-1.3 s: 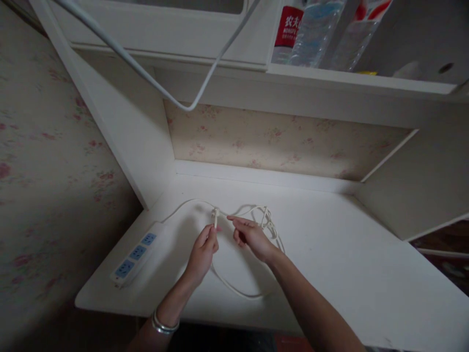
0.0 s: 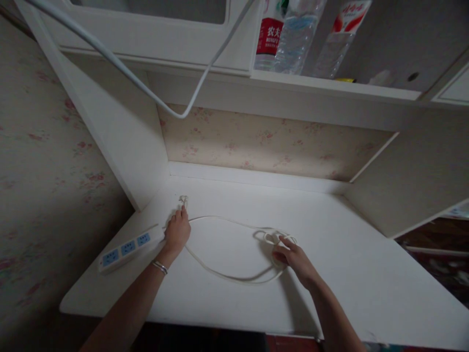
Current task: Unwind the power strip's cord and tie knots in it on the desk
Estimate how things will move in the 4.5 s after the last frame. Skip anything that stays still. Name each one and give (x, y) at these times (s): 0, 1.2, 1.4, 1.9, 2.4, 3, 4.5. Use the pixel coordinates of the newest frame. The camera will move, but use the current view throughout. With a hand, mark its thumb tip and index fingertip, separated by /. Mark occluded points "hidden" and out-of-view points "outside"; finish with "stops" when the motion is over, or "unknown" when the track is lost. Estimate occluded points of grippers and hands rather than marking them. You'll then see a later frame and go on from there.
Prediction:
white power strip with cord: (128, 249) (146, 246) (146, 245) (140, 250) (144, 237) (145, 237) (150, 236)
left hand: (185, 218)/(184, 209) (202, 224)/(202, 234) (204, 227)/(203, 239) (206, 225)/(199, 237) (211, 218)/(213, 218) (234, 224)/(238, 218) (230, 203)/(234, 204)
right hand: (276, 246)/(276, 237) (222, 244)/(218, 226) (213, 239)/(211, 239) (301, 211)/(299, 215) (301, 231)/(296, 233) (290, 230)/(278, 224) (384, 275)/(345, 263)

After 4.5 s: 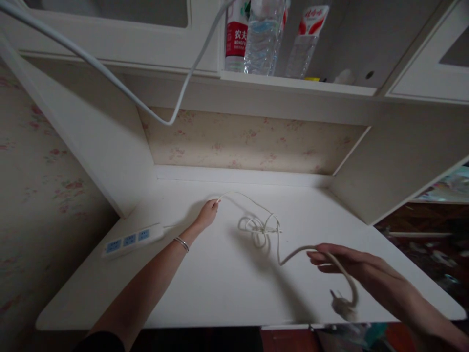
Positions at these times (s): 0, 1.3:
left hand: (217, 203)/(222, 203) (197, 228)/(199, 228)
right hand: (347, 257)/(318, 250) (193, 245)/(190, 250)

